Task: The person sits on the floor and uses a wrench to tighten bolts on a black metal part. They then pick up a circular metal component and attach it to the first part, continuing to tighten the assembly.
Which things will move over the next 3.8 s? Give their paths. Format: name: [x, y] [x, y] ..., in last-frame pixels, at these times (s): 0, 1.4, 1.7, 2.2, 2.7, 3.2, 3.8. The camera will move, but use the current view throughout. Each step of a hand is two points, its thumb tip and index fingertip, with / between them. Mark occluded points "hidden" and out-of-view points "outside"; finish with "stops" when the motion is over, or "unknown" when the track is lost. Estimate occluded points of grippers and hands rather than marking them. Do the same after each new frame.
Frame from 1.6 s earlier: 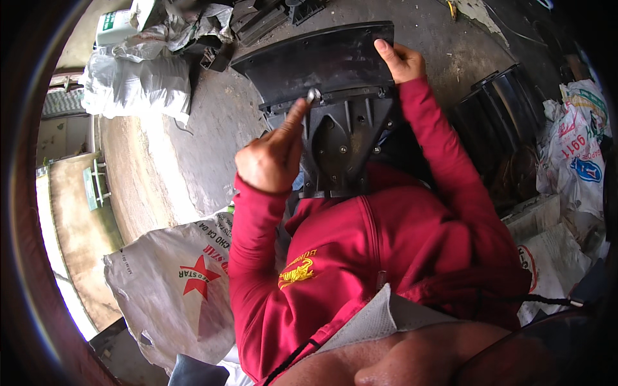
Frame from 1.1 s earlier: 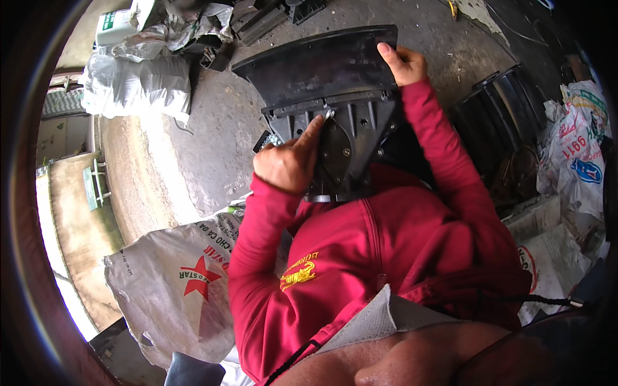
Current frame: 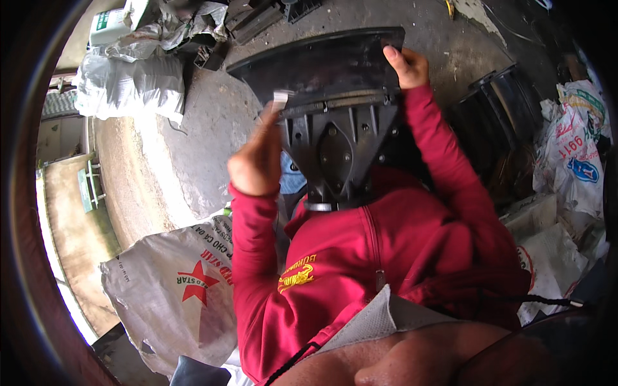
black curved part with bracket: [328, 102] [321, 88] [325, 88] [330, 84] [326, 85] stops
metal wrench: [276, 106] [355, 141] [298, 99] [334, 91] [312, 102] [313, 105] [307, 108]
left hand: [267, 131]/[267, 110] [345, 141]/[352, 122] [308, 105]/[305, 92] [321, 93]/[320, 82] [315, 104]/[311, 96] [314, 107]/[312, 94] [318, 108]/[317, 94]
right hand: [383, 47]/[390, 65] [359, 99]/[332, 103] [351, 100]/[343, 82] [336, 105]/[336, 92] [335, 110]/[331, 91] [335, 110]/[331, 92] [331, 114]/[326, 90]

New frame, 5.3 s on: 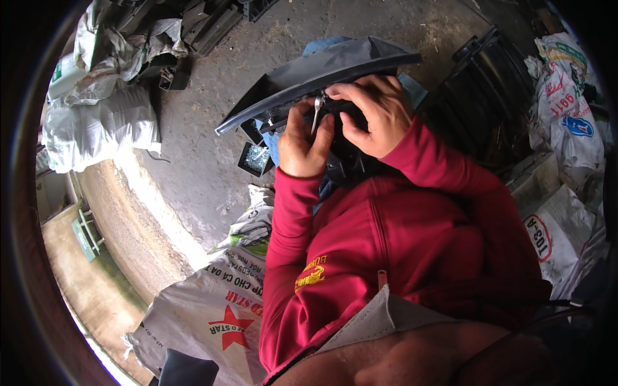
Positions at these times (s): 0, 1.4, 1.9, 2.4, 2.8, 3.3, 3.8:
metal wrench: [316, 118] [319, 118] [323, 121] [323, 129] [318, 129] [306, 129] [303, 119]
left hand: [329, 119]/[313, 103] [330, 120]/[316, 101] [328, 120]/[314, 97] [326, 121]/[313, 99] [324, 124]/[309, 100] [317, 125]/[308, 105] [316, 123]/[312, 102]
right hand: [347, 116]/[334, 91] [350, 112]/[337, 90] [343, 116]/[330, 93] [340, 116]/[324, 91] [339, 115]/[318, 91] [347, 114]/[323, 90] [347, 113]/[326, 88]

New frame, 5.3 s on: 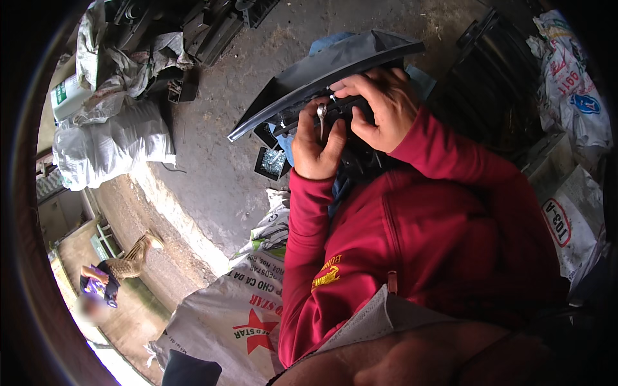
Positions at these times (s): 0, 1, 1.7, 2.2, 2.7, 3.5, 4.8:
black curved part with bracket: [326, 90] [329, 87] [330, 85] [332, 83] [330, 95] [328, 105] [325, 95]
metal wrench: [322, 124] [322, 123] [332, 120] [335, 124] [303, 121] [303, 184] [325, 145]
left hand: [340, 124]/[324, 101] [341, 122]/[327, 97] [342, 120]/[327, 97] [346, 122]/[328, 95] [316, 125]/[322, 111] [296, 174]/[306, 166] [322, 149]/[320, 136]
right hand: [358, 108]/[340, 89] [360, 109]/[340, 87] [362, 110]/[340, 87] [367, 112]/[340, 89] [354, 105]/[329, 86] [347, 99]/[325, 87] [346, 95]/[327, 89]

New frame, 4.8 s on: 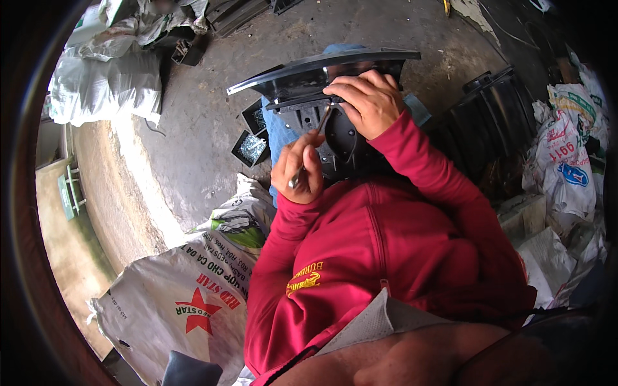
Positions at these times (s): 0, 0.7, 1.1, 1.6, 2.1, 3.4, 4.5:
black curved part with bracket: [324, 96] [325, 98] [339, 93] [343, 91] [337, 93] [336, 98] [333, 98]
metal wrench: [311, 143] [322, 143] [308, 79] [320, 59] [354, 152] [323, 120] [315, 120]
left hand: [307, 146]/[308, 133] [336, 112]/[330, 117] [333, 74]/[330, 91] [343, 57]/[343, 92] [372, 121]/[352, 125] [327, 114]/[327, 98] [327, 123]/[327, 98]
right hand: [345, 102]/[329, 91] [343, 105]/[327, 93] [345, 102]/[337, 92] [347, 96]/[345, 77] [352, 106]/[344, 86] [352, 110]/[335, 90] [356, 113]/[341, 86]

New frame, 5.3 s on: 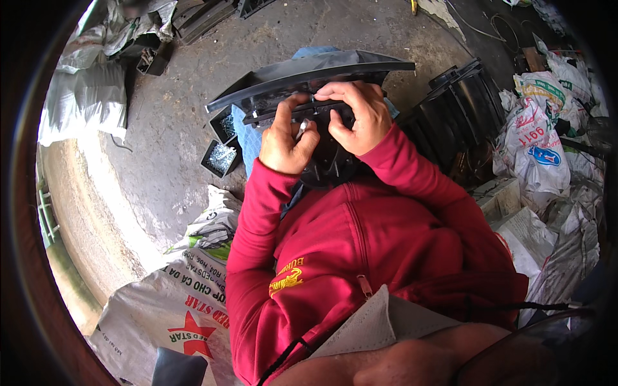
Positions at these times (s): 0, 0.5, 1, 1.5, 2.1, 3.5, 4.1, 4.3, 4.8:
black curved part with bracket: [313, 101] [311, 100] [312, 98] [314, 96] [312, 93] [310, 87] [311, 87] [307, 88] [310, 97]
metal wrench: [301, 129] [298, 130] [309, 115] [308, 131] [300, 136] [305, 130] [303, 125] [301, 122] [273, 139]
left hand: [309, 129]/[301, 98] [311, 131]/[302, 99] [307, 120]/[301, 96] [312, 133]/[310, 94] [308, 133]/[302, 94] [305, 125]/[304, 93] [304, 122]/[303, 95] [307, 121]/[304, 96] [272, 120]/[296, 122]
right hand: [335, 113]/[326, 92] [332, 112]/[323, 89] [332, 113]/[322, 90] [335, 109]/[325, 84] [330, 109]/[320, 90] [322, 113]/[316, 84] [321, 113]/[317, 84] [320, 112]/[315, 88] [325, 112]/[315, 93]

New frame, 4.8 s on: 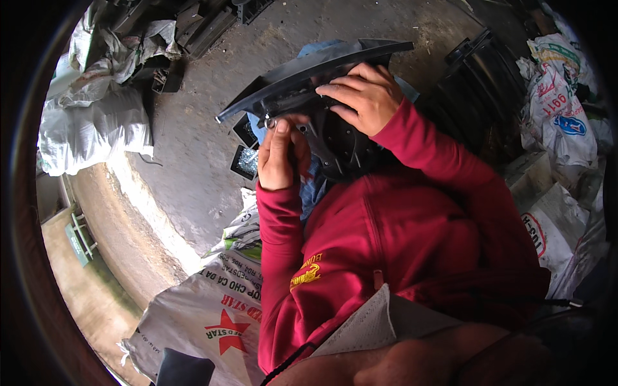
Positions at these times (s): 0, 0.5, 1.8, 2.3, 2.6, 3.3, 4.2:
black curved part with bracket: [317, 95] [308, 100] [317, 92] [305, 99] [303, 98] [305, 101] [312, 103]
metal wrench: [286, 141] [275, 157] [287, 105] [326, 161] [301, 147] [305, 163] [299, 150]
left hand: [282, 123]/[307, 121] [281, 154]/[283, 144] [307, 82]/[307, 103] [320, 128]/[324, 113] [309, 103]/[314, 107] [316, 113]/[320, 117] [306, 157]/[303, 138]

